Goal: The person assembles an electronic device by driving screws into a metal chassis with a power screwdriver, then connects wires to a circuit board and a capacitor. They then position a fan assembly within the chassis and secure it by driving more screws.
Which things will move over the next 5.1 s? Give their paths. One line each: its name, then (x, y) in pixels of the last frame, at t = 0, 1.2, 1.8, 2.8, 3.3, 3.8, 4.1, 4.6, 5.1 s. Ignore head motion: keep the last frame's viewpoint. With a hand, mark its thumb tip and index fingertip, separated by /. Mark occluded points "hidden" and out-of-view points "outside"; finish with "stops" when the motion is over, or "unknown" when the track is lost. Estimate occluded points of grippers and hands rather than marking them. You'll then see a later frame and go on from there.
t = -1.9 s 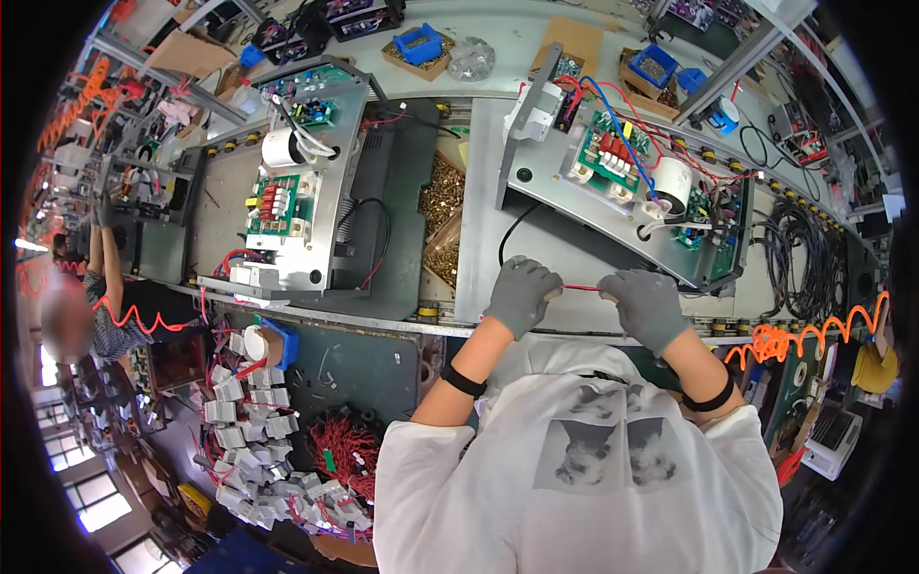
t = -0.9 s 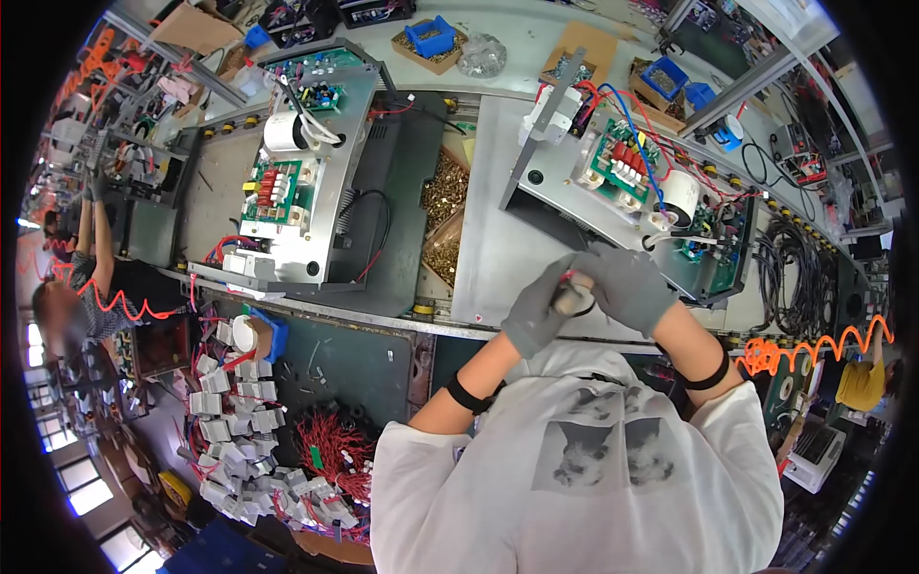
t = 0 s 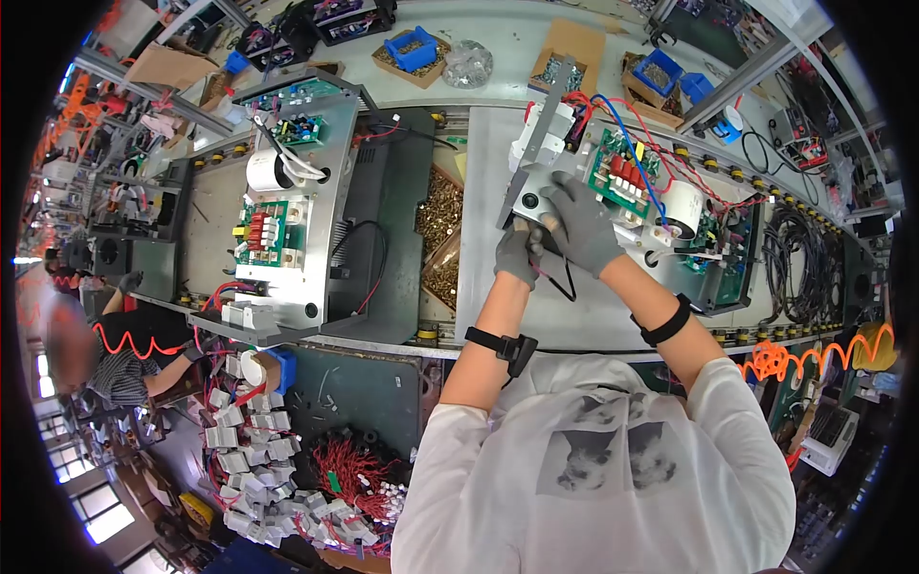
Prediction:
black sleeved cable with red end: (569, 290) (548, 264) (557, 273) (693, 191) (690, 229) (628, 264) (624, 261) (619, 260) (608, 266)
thick white lead with metal terminal: (681, 254) (681, 254) (681, 254) (681, 254) (681, 254) (634, 327) (640, 330) stops
left hand: (520, 217)/(530, 216) (535, 202)/(549, 187) (533, 215)/(536, 196) (527, 255)/(516, 240) (678, 280)/(687, 243) (657, 329)/(654, 318) stops
right hand: (551, 214)/(549, 192) (545, 215)/(544, 187) (535, 222)/(532, 188) (821, 177)/(810, 150) (778, 256)/(784, 251) (702, 291)/(706, 276) (707, 275)/(708, 260) (707, 271)/(706, 256) (690, 278)/(698, 262)

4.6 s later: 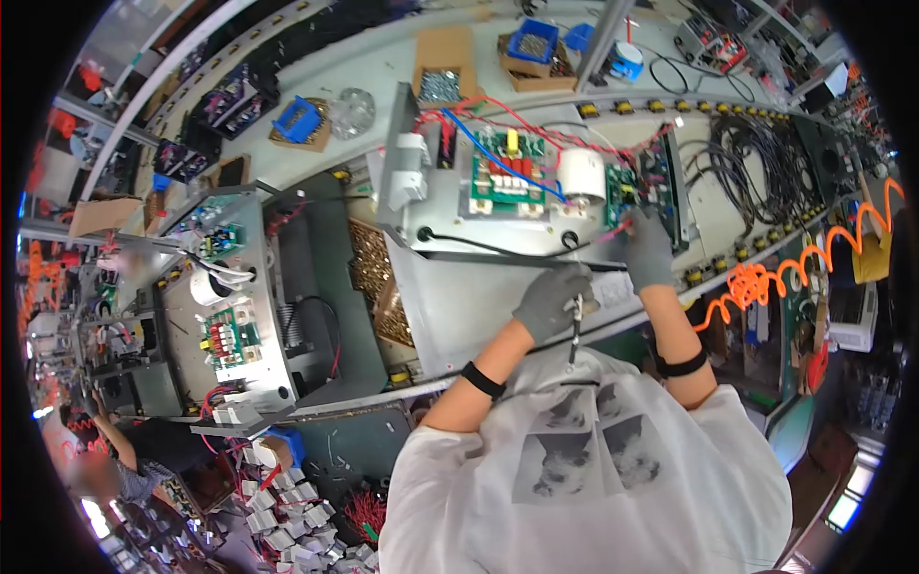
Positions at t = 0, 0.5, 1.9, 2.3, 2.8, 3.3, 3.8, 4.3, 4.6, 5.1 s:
open metal welder chassis with circuit boards: (534, 187) (534, 187) (534, 187) (534, 187) (534, 187) (534, 187) (534, 187) (540, 195) (540, 200) (553, 199)
black sleeved cable with red end: (528, 255) (526, 262) (528, 236) (509, 247) (546, 236) stops
thick white lead with metal terminal: (579, 309) (586, 309) (595, 296) (616, 261) (603, 259) (604, 285) (606, 258) (572, 233) (577, 236) (595, 247)
left hand: (593, 306)/(584, 294) (598, 304)/(586, 293) (592, 299)/(584, 298) (581, 252)/(591, 249) (575, 253)/(577, 241) (552, 274)/(553, 261) (552, 296)/(556, 282) (558, 228)/(540, 217) (558, 215)/(548, 215) (571, 227)/(560, 228)
right hand: (633, 227)/(627, 213) (621, 240)/(623, 220) (631, 230)/(629, 221) (604, 240)/(613, 215) (594, 270)/(603, 244) (622, 288)/(618, 281) (644, 337)/(650, 323) (598, 367)/(594, 359) (591, 366)/(586, 358) (554, 273)/(542, 272)

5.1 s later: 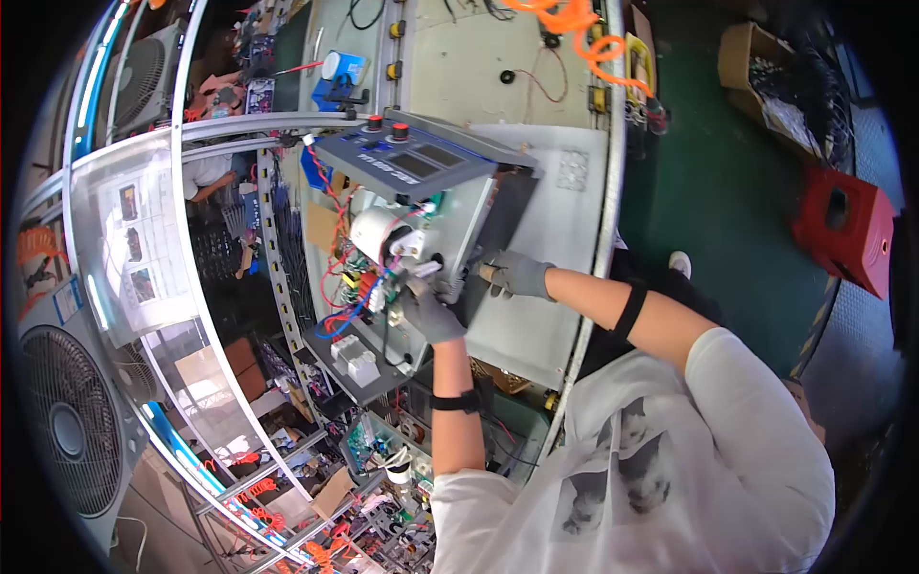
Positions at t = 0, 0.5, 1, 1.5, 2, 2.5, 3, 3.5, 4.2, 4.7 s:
thick white lead with metal terminal: (422, 268) (449, 279) (427, 280) (432, 278) (470, 289) (411, 275) (455, 227) (454, 256) (448, 241) (445, 219)
left hand: (408, 275)/(420, 270) (429, 286)/(429, 273) (418, 285)/(423, 278) (409, 282)/(422, 282) (427, 273)/(430, 269) (424, 270)/(422, 269) (456, 264)/(447, 260) (448, 264)/(434, 257) (442, 261)/(432, 257) (431, 238)/(433, 231)
right hand: (478, 274)/(478, 281) (454, 277)/(449, 271) (452, 265)/(443, 267) (422, 268)/(416, 264) (437, 261)/(428, 257) (450, 269)/(441, 259) (440, 266)/(437, 256) (471, 258)/(477, 247) (453, 250)/(453, 240) (452, 241)/(450, 225)

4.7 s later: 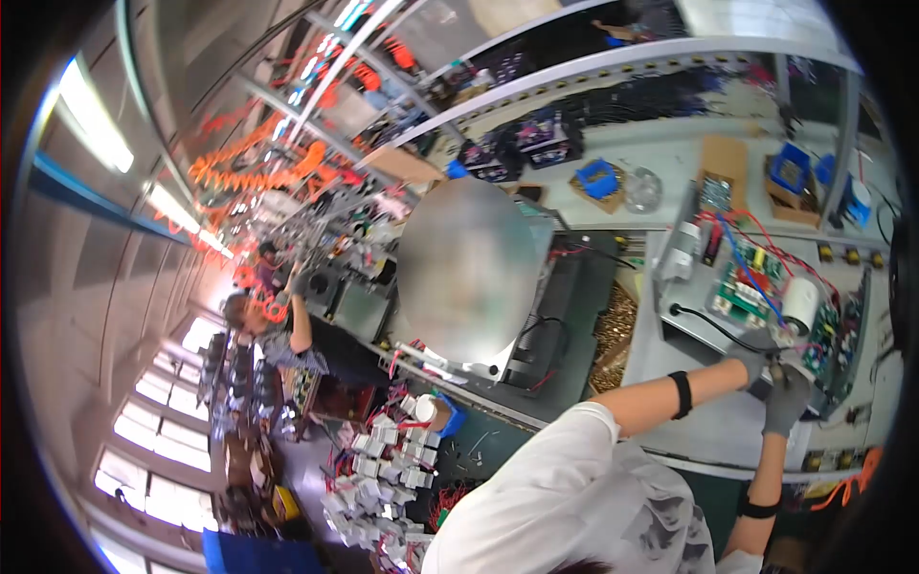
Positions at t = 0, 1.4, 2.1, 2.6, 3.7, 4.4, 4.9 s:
thick white lead with metal terminal: (793, 364) (809, 354) (802, 359) (802, 367) (806, 362) stops
left hand: (780, 347)/(780, 345) (774, 323)/(775, 316) (787, 350)/(785, 339) (773, 349)/(780, 333) (777, 360)/(786, 336) (786, 339)/(776, 331) (778, 353)/(777, 334)

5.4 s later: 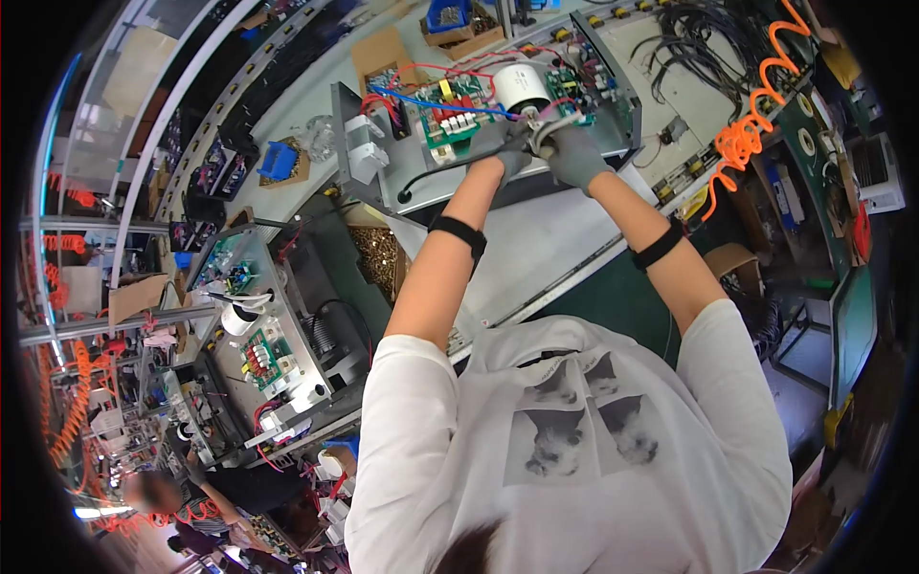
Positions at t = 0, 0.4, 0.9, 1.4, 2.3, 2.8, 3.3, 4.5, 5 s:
thick white lead with metal terminal: (556, 126) (560, 132) (573, 135) (584, 135) (579, 150) (574, 151) (553, 134) (543, 135) (555, 128)
left hand: (528, 156)/(519, 144) (521, 160)/(515, 157) (498, 162)/(502, 137) (532, 150)/(528, 145) (518, 149)/(522, 144) (517, 143)/(524, 132) (506, 155)/(517, 140) (511, 159)/(522, 151) (516, 170)/(525, 153)
right hand: (544, 153)/(543, 142) (535, 150)/(537, 139) (541, 146)/(536, 140) (547, 148)/(547, 136) (539, 150)/(541, 132) (536, 153)/(541, 138) (530, 160)/(538, 149) (519, 151)/(537, 152) (537, 150)/(545, 146)

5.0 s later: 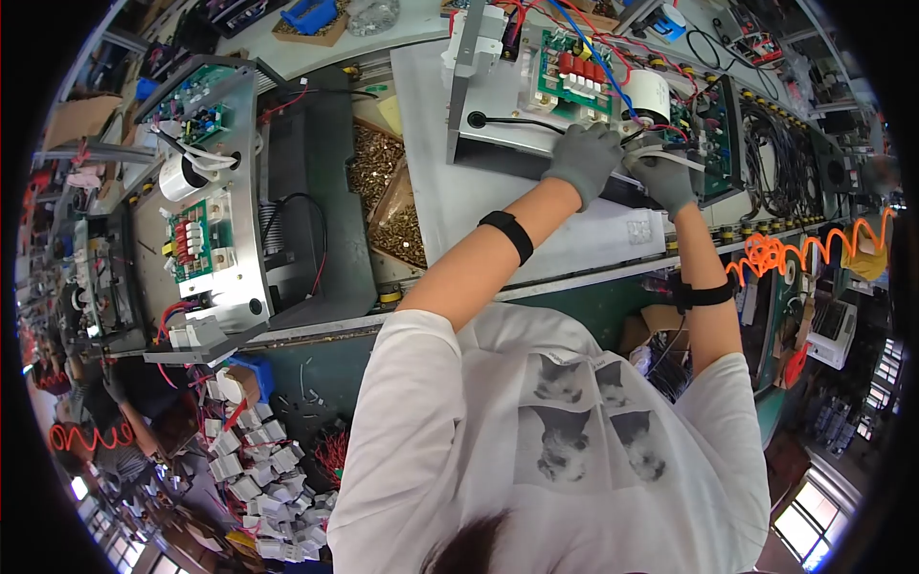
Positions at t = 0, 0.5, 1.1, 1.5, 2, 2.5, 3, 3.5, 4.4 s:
open metal welder chassis with circuit boards: (596, 103) (597, 106) (604, 106) (618, 108) (597, 99) (598, 109) (565, 122) (573, 117) (610, 99)
thick white lead with metal terminal: (672, 158) (678, 162) (678, 164) (694, 174) stops
small round black part with red wire: (695, 202) (695, 202) (695, 202) (695, 202) (695, 202) (690, 200) (686, 198) (780, 213) (739, 159)
left hand: (599, 163)/(616, 153) (593, 175)/(617, 161) (617, 184)/(628, 150) (597, 189)/(610, 150) (480, 106)/(459, 87) (478, 135)/(471, 133) (474, 125)/(453, 121) (460, 130)/(444, 132) (476, 128)/(466, 128)
right hand: (631, 159)/(634, 158) (631, 162)/(635, 161) (636, 185)/(636, 162) (617, 261)/(629, 240) (594, 252)/(596, 248) (647, 245)/(653, 247) (691, 199)/(698, 198) (780, 195)/(792, 201) (720, 167)/(745, 143)

